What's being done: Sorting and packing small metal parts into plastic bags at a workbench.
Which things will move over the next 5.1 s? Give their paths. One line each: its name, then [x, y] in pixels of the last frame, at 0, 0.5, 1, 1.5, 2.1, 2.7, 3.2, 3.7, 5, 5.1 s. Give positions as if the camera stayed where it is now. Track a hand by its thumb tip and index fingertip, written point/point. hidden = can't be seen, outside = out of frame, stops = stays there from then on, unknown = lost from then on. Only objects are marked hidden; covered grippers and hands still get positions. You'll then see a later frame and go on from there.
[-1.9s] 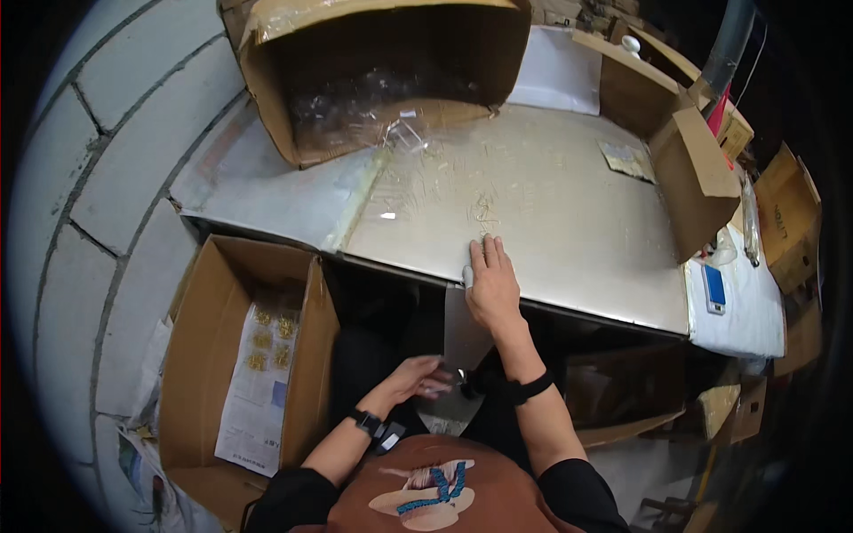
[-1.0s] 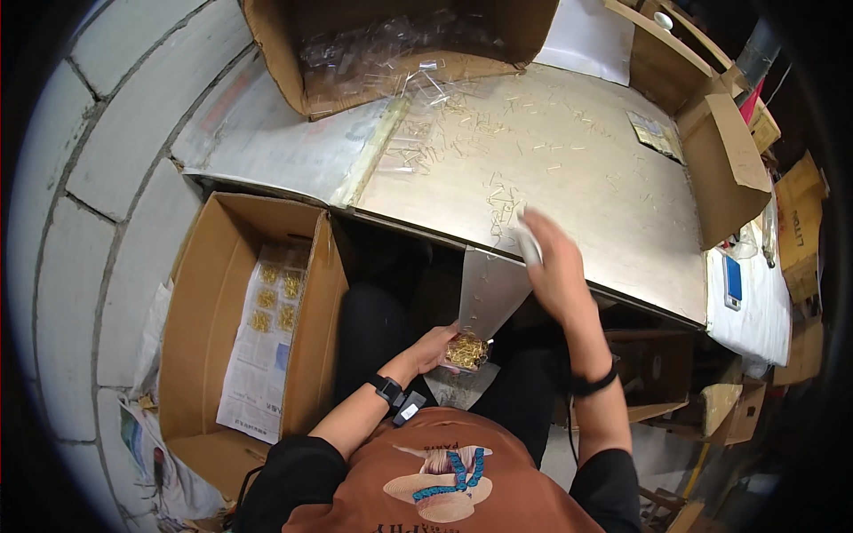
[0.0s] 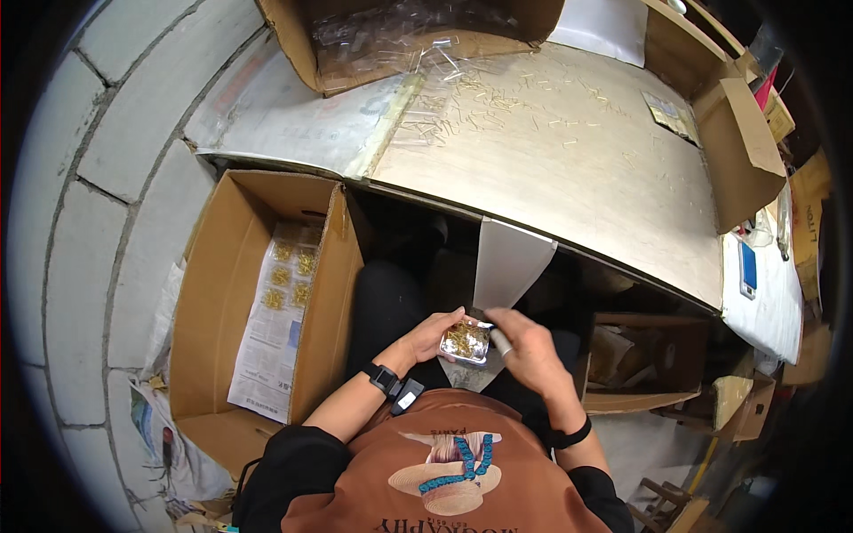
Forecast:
small clear plastic box of gold pins: [465, 341] [463, 322] [472, 318] [482, 309] [469, 289] [241, 260] [292, 322] stops
left hand: [462, 307]/[479, 323] [465, 295]/[485, 304] [468, 285]/[488, 295] [479, 288]/[491, 287] [456, 252]/[480, 264] [233, 254]/[246, 246] [299, 326]/[298, 323] [255, 259]/[253, 251] [384, 97]/[383, 100] [383, 97]/[382, 99]
right hand: [500, 340]/[488, 316] [493, 342]/[481, 319] [497, 339]/[493, 307] [526, 321]/[530, 292] [479, 329]/[469, 295] [526, 303]/[511, 282] [448, 308]/[427, 288] [516, 233]/[500, 208] [528, 80]/[539, 67] [524, 85]/[533, 70]

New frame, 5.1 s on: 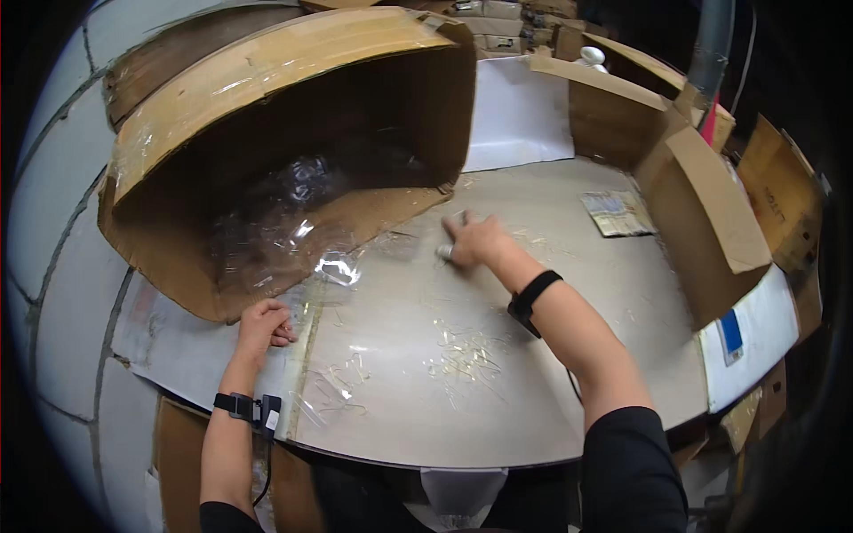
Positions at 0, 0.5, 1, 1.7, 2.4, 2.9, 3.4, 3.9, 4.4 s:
small clear plastic box of gold pins: hidden hidden [269, 333] [390, 504] [456, 507] [440, 520] [426, 532] outside outside
bunch of loose gold metal pins: [465, 354] [465, 354] [465, 354] [461, 386] [457, 498] [439, 522] outside outside outside
left hand: [287, 313]/[288, 313] [284, 309]/[285, 310] [258, 310]/[270, 291] [364, 490]/[387, 488] [432, 489]/[457, 487] [429, 494]/[447, 502] [415, 512]/[433, 510] [399, 510]/[420, 509] [416, 522]/[433, 520]
right hand: [441, 250]/[448, 220] [525, 264]/[540, 237] [654, 298]/[667, 286] [463, 394]/[450, 354] [482, 501]/[465, 490] [461, 526]/[441, 517] [446, 522]/[438, 503] outside [439, 529]/[433, 520]

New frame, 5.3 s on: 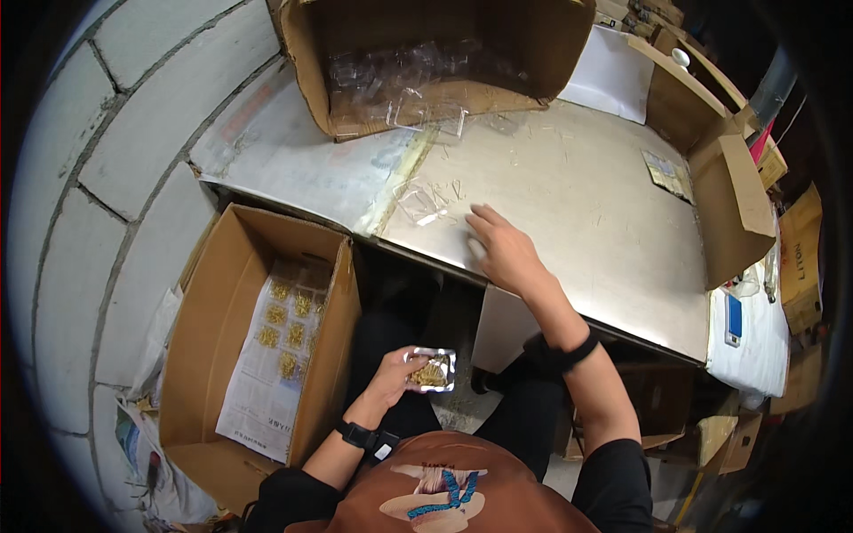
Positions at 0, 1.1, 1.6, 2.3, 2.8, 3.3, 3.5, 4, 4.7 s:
small clear plastic box of gold pins: [431, 370] [455, 376] [468, 380] [465, 391] [471, 364] [482, 371] [480, 372] [476, 380] [467, 367]
bunch of loose gold metal pins: [429, 373] [455, 376] [465, 380] [462, 391] [471, 364] [482, 371] [480, 372] [476, 380] [467, 367]
left hand: [426, 359]/[434, 356] [446, 353]/[458, 359] [458, 353]/[471, 361] [459, 361]/[471, 375] [457, 367]/[474, 344] [471, 407]/[483, 342] [474, 399]/[483, 348] [461, 353]/[480, 359] [448, 342]/[468, 343]
right hand: [475, 246]/[472, 216] [528, 210]/[543, 186] [526, 253]/[529, 227] [505, 393]/[502, 379] [498, 384]/[496, 357] [510, 359]/[509, 349] [510, 361]/[509, 361] [506, 370]/[509, 368] [480, 391]/[483, 362]

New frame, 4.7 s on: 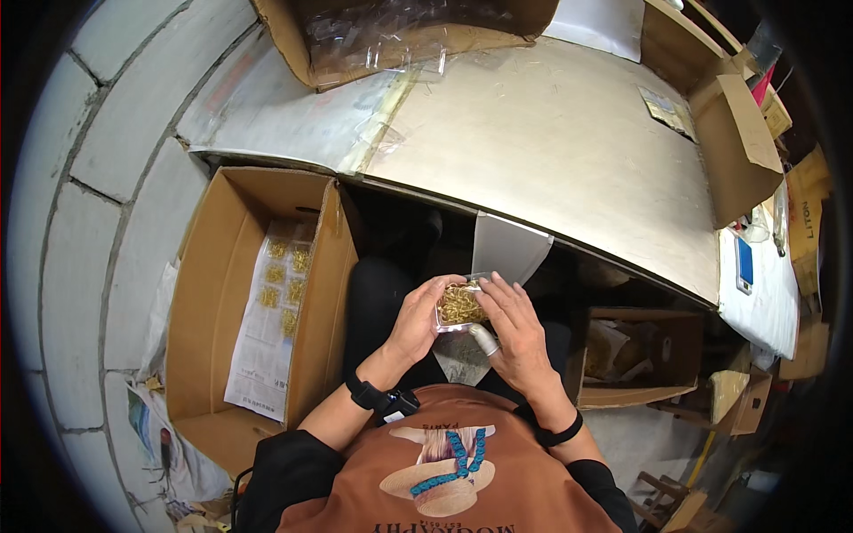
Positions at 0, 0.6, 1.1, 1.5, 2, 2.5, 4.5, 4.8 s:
small clear plastic box of gold pins: [461, 305] [464, 298] [457, 306] [448, 310] [453, 297] [427, 282] [262, 322] [262, 322]
bunch of loose gold metal pins: [461, 305] [461, 298] [457, 306] [445, 310] [453, 297] [423, 284] [262, 322] [262, 322]
left hand: [440, 280]/[462, 280] [441, 285]/[463, 279] [441, 283]/[464, 285] [438, 280]/[457, 286] [448, 281]/[452, 279] [418, 266]/[428, 259] [271, 346]/[273, 348] [269, 341]/[271, 339]
right hand: [477, 330]/[477, 297] [468, 322]/[472, 315] [475, 322]/[474, 295] [467, 338]/[455, 301] [510, 316]/[511, 292] [452, 331]/[437, 290] [434, 331]/[414, 315] [434, 351]/[418, 332]

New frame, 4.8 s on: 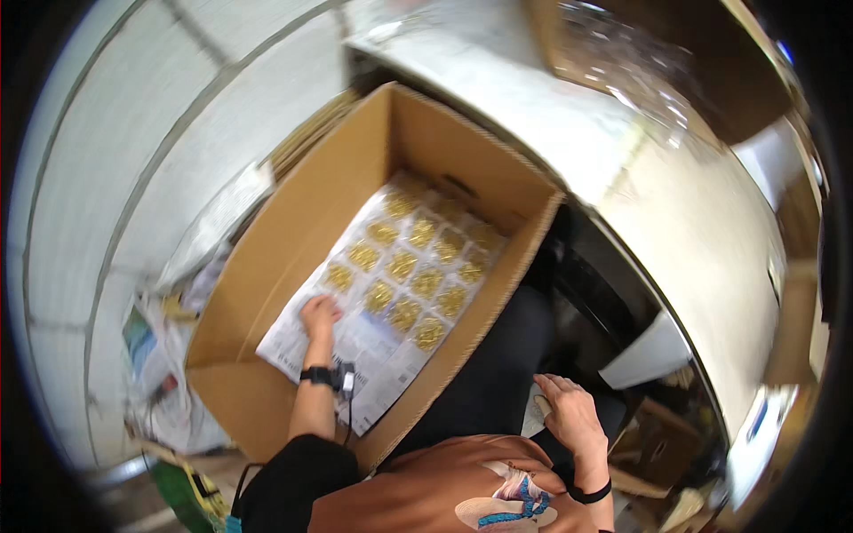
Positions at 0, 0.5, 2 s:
left hand: [323, 301]/[326, 299] [287, 281]/[293, 283] [687, 427]/[685, 422]
right hand: [546, 402]/[539, 379] [544, 461]/[550, 439] [609, 407]/[603, 411]

